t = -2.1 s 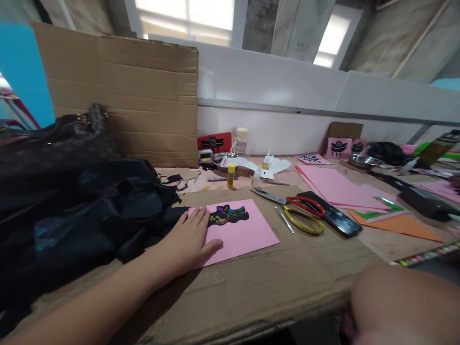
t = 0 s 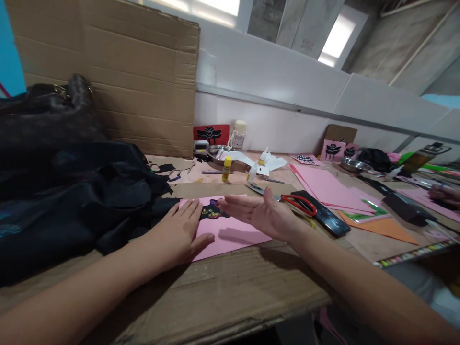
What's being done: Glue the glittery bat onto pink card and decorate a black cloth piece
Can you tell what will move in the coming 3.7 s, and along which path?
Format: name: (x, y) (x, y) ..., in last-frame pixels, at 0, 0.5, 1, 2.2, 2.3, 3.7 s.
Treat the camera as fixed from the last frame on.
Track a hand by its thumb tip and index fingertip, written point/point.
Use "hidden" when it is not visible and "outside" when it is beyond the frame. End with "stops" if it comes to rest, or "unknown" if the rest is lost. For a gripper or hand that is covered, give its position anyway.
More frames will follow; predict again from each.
left hand: (212, 235)/(203, 207) (205, 223)/(198, 197) (198, 208)/(198, 182) (206, 249)/(215, 214) (202, 250)/(213, 215) (195, 242)/(200, 217)
right hand: (264, 182)/(219, 201) (255, 181)/(266, 197) (248, 193)/(246, 184) (243, 243)/(240, 208) (239, 247)/(236, 205) (250, 240)/(242, 209)

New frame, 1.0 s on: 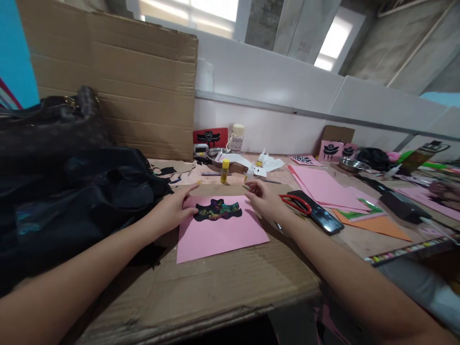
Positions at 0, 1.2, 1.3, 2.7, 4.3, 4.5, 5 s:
left hand: (197, 208)/(197, 184) (204, 245)/(213, 213) (201, 248)/(211, 214) (195, 240)/(199, 217) (219, 153)/(216, 151) (211, 157)/(208, 155) (218, 161)/(217, 158)
right hand: (245, 193)/(243, 185) (239, 240)/(237, 208) (236, 244)/(234, 205) (246, 237)/(239, 209) (250, 148)/(248, 150) stops

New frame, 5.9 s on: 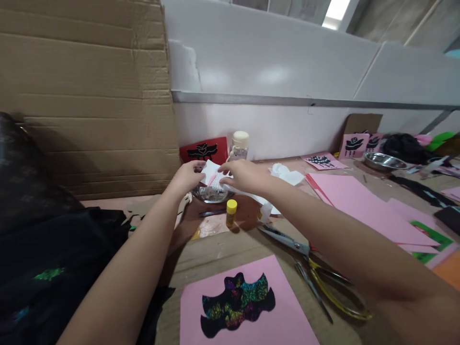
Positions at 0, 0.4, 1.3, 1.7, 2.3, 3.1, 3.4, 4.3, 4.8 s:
pink card with glittery bat: (243, 318) (243, 318) (243, 318) (243, 318) (244, 297) (246, 272) (243, 282) stops
long white backing paper: (236, 187) (209, 171) (239, 187) stops
small pink strip: (213, 178) (209, 177) (198, 175) (227, 272) outside hidden outside outside outside
large black cloth: (50, 278) (50, 278) (50, 278) (50, 278) (50, 278) (50, 278) (56, 324) (62, 340) (41, 324)
right hand: (222, 182)/(218, 176) (209, 185)/(209, 184) (222, 164)/(217, 171) (224, 232)/(222, 242) outside outside outside unknown

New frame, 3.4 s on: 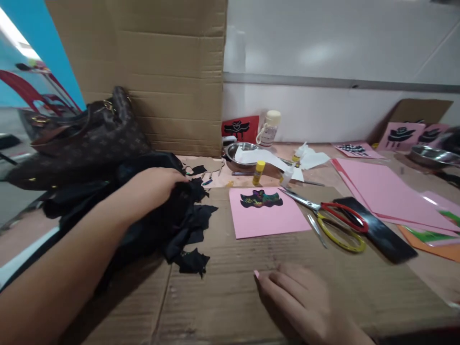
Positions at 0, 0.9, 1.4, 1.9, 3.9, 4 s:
large black cloth: (137, 228) (141, 235) (130, 224) (123, 203) (119, 209) (119, 210)
left hand: (181, 187)/(193, 185) (191, 171)/(190, 179) (171, 213)/(178, 215) (177, 247)/(188, 248) (198, 195)/(202, 186) (196, 196)/(201, 188)

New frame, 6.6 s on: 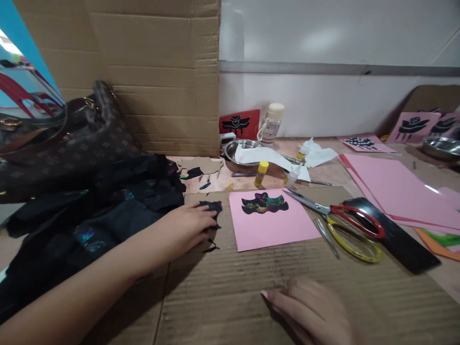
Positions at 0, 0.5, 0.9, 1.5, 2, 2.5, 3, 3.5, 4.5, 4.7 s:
small pink strip: (264, 294) (262, 283) (260, 291) (264, 268) stops
clear squeeze glue bottle: (293, 176) (293, 176) (293, 176) (295, 176) (313, 187) (298, 238) (286, 250) (288, 241) stops
large black cloth: (97, 225) (149, 225) (149, 225) (149, 225) (149, 225) (149, 225) (149, 225) (149, 225) (117, 227) (110, 231)
left hand: (211, 231)/(214, 227) (213, 304)/(211, 313) (233, 327)/(240, 328) outside/(266, 285) (256, 322)/(269, 285) (253, 318)/(269, 282) (248, 323)/(272, 300) (159, 214)/(167, 202) (135, 137)/(129, 135) (114, 95)/(132, 107)
right hand: (282, 307)/(267, 301) (282, 303)/(262, 288) (269, 321)/(262, 297) (285, 179)/(292, 166) (306, 180)/(298, 179) (291, 229)/(290, 225) (284, 228)/(274, 243) (287, 214)/(278, 236) (286, 216)/(274, 234) (286, 214)/(274, 235)

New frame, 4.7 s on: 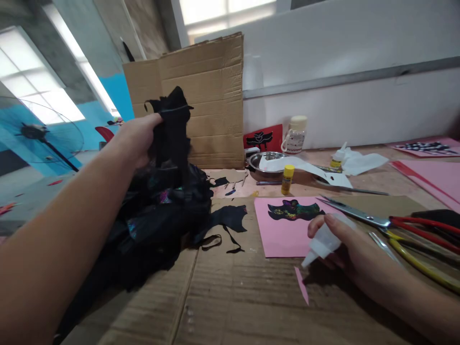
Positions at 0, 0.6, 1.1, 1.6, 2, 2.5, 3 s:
large black cloth: (155, 211) (167, 231) (164, 235) (167, 227) (167, 229) (165, 227) (168, 230)
left hand: (171, 114)/(180, 124) (218, 208)/(229, 190) (220, 197)/(219, 198) (208, 171)/(205, 176) (221, 216)/(218, 216) (223, 189)/(222, 190) (221, 179)/(222, 175)

